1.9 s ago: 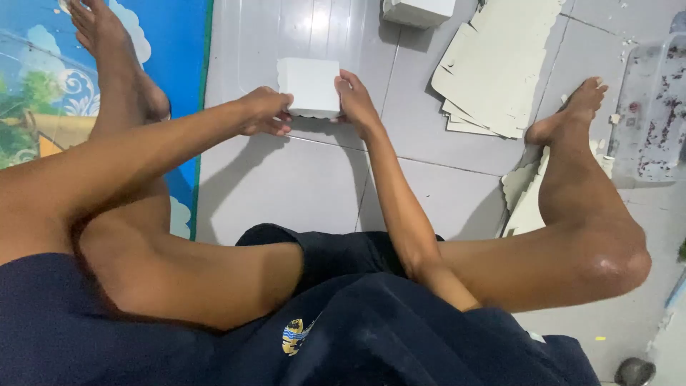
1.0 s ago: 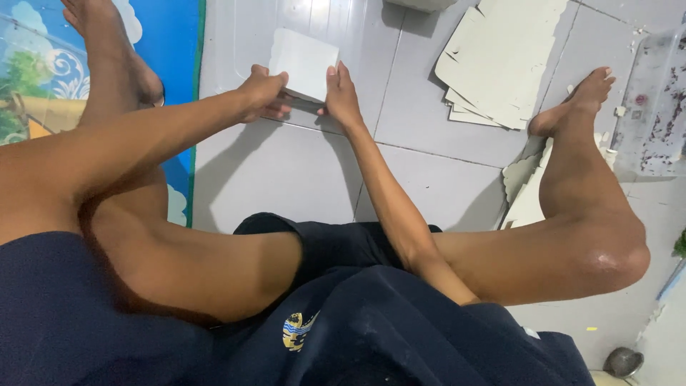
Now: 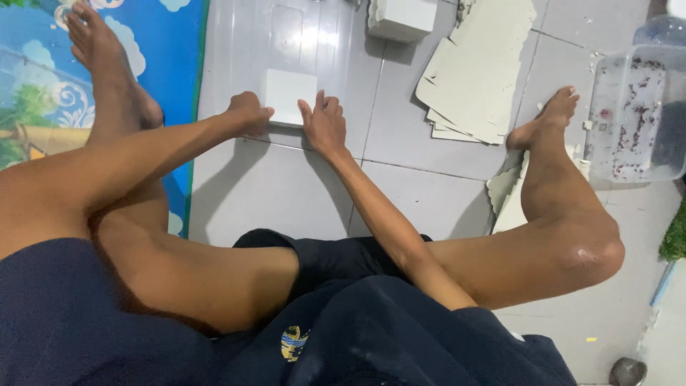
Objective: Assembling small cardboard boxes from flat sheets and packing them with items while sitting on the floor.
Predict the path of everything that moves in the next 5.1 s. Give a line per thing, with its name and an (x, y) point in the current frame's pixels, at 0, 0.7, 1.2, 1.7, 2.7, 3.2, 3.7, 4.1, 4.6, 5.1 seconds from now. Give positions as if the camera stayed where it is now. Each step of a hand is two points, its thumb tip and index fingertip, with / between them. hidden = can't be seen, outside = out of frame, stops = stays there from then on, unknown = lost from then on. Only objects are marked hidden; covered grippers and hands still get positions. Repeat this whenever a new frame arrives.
small white folded cardboard box: (290, 98) (293, 99) (288, 100) (288, 96) outside (430, 8) stops
scalloped cardboard box blank: (485, 66) (485, 66) (485, 66) (485, 66) (485, 66) (485, 66) (485, 66) (498, 72) (506, 74) (562, 49)
left hand: (268, 107)/(258, 119) (269, 110)/(254, 127) (260, 126)/(265, 110) (258, 122)/(260, 93) (272, 113)/(262, 86) (273, 119)/(266, 94) (262, 125)/(260, 109) stops
right hand: (300, 101)/(321, 94) (306, 104)/(323, 95) (303, 103)/(320, 94) (300, 100)/(315, 92) outside/(436, 12) (472, 57)/(508, 52) (592, 94)/(583, 111) (516, 111)/(524, 104) (590, 103)/(579, 98) (640, 55)/(628, 42)

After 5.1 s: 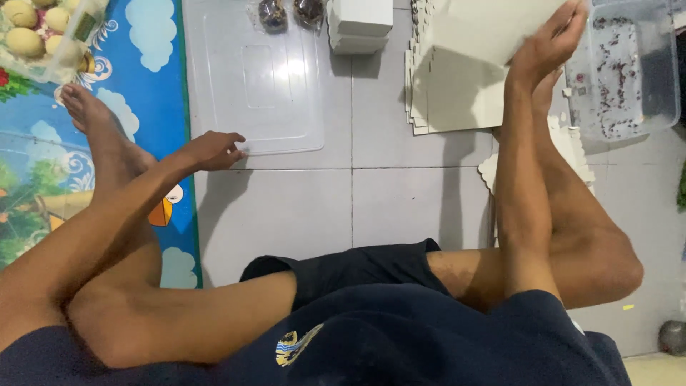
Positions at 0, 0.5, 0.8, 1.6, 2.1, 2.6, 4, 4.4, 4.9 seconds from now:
scalloped cardboard box blank: (488, 24) (312, 45) (346, 92) (309, 100) (287, 114) (313, 133) (311, 151) (306, 149) (284, 137)
left hand: (241, 154)/(241, 141) (296, 130)/(266, 73) (251, 114)/(265, 92) (328, 176)/(337, 191) (279, 154)/(261, 153) (353, 186)/(319, 159) (339, 172)/(343, 169) (347, 170)/(345, 159) (334, 157)/(336, 160)
right hand: (569, 10)/(558, 1) outside/(390, 6) (401, 47)/(393, 11) (358, 70)/(352, 44) (347, 116)/(347, 125) (350, 160)/(361, 161) (361, 131)/(379, 126) (360, 139)/(362, 150) (337, 140)/(329, 135)

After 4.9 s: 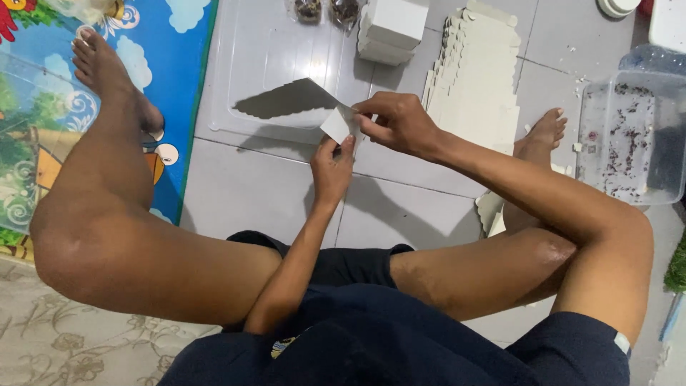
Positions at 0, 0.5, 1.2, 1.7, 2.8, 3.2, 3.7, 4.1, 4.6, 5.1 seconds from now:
scalloped cardboard box blank: (311, 104) (318, 92) (295, 90) (316, 95) (312, 96) (304, 99) (311, 117) (311, 123) (322, 118) (312, 115)
left hand: (352, 133)/(353, 140) (349, 138)/(336, 125) (342, 140)/(320, 126) (343, 141)/(316, 127) (338, 141)/(319, 129) (341, 141)/(314, 123) (298, 133)/(282, 104) (308, 129)/(264, 106) (327, 141)/(264, 116) (314, 127)/(299, 119)
right hand: (360, 113)/(353, 109) (359, 120)/(358, 122) (343, 120)/(349, 134) (343, 119)/(349, 135) (332, 117)/(348, 128) (333, 128)/(338, 127) (332, 149)/(308, 117) (339, 134)/(326, 87) (347, 118)/(363, 106) (341, 112)/(342, 105)

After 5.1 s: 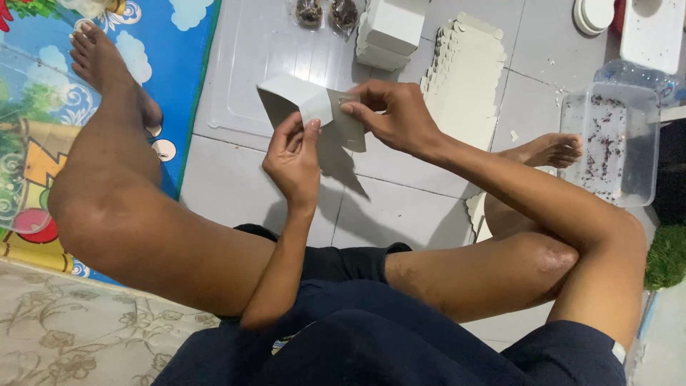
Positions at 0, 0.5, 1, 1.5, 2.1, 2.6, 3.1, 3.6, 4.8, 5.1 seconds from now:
scalloped cardboard box blank: (314, 110) (305, 117) (308, 120) (308, 88) (342, 98) (350, 105) (327, 112) (327, 104) (333, 89) (308, 103)
left hand: (315, 122)/(300, 113) (330, 133)/(319, 118) (335, 136)/(324, 119) (325, 133)/(326, 114) (333, 145)/(334, 128) (342, 160)/(353, 167) (316, 143)/(285, 98) (314, 125)/(304, 119) (317, 135)/(292, 132) (351, 132)/(329, 126)
right hand: (344, 107)/(345, 102) (339, 119)/(340, 118) (343, 118)/(346, 119) (340, 128)/(339, 124) (365, 76)/(367, 93) (375, 93)/(370, 59) (369, 111)/(341, 76) (364, 101)/(357, 86) (362, 98)/(355, 84) (348, 120)/(338, 107)

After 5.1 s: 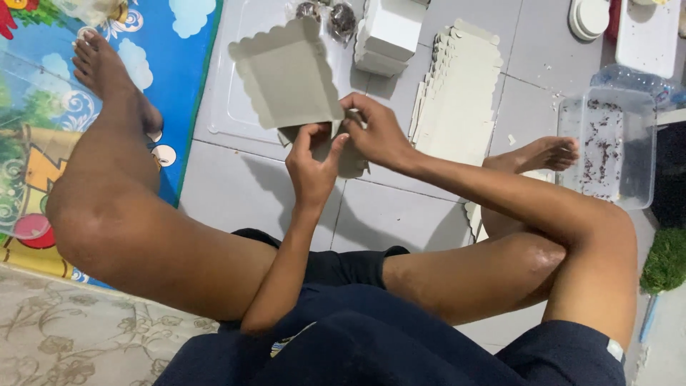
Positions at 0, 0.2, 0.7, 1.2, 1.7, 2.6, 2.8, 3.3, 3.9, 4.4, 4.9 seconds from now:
scalloped cardboard box blank: (305, 107) (301, 110) (287, 111) (281, 117) (285, 114) (284, 120) (287, 114) (266, 125) (358, 140) (343, 146) (339, 163)
left hand: (349, 136)/(326, 130) (318, 126)/(316, 119) (320, 128)/(318, 124) (331, 132)/(321, 126) (331, 135)/(323, 129) (330, 141)/(320, 127) (336, 143)/(325, 119) (327, 142)/(316, 136) (324, 151)/(347, 145) (345, 146)/(341, 145) (325, 132)/(330, 137)
right hand: (346, 124)/(336, 111) (332, 130)/(332, 97) (327, 130)/(335, 119) (339, 120)/(335, 119) (338, 123)/(339, 126) (332, 124)/(336, 125) (328, 119)/(333, 117) (359, 73)/(344, 98) (359, 99)/(354, 77) (340, 125)/(357, 114) (332, 125)/(342, 118)

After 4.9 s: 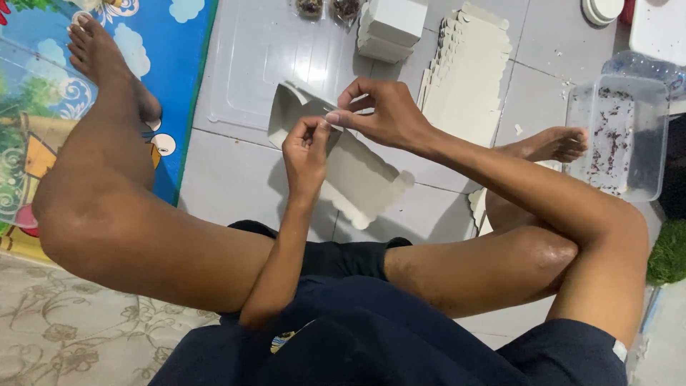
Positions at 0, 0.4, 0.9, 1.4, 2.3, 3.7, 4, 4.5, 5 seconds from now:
scalloped cardboard box blank: (341, 155) (323, 134) (324, 148) (326, 150) (335, 149) (338, 147) (329, 132) (326, 143) (323, 128)
left hand: (327, 124)/(332, 128) (311, 122)/(317, 127) (314, 123)/(320, 130) (316, 125)/(318, 128) (330, 124)/(319, 124) (287, 114)/(277, 88) (290, 126)/(274, 77) (263, 128)/(282, 119) (283, 121)/(257, 122)
right hand: (334, 116)/(344, 109) (345, 102)/(344, 108) (335, 107)/(337, 112) (329, 120)/(333, 121) (336, 127)/(328, 123) (347, 89)/(341, 71) (353, 88)/(334, 59) (346, 95)/(319, 73) (350, 103)/(324, 83)

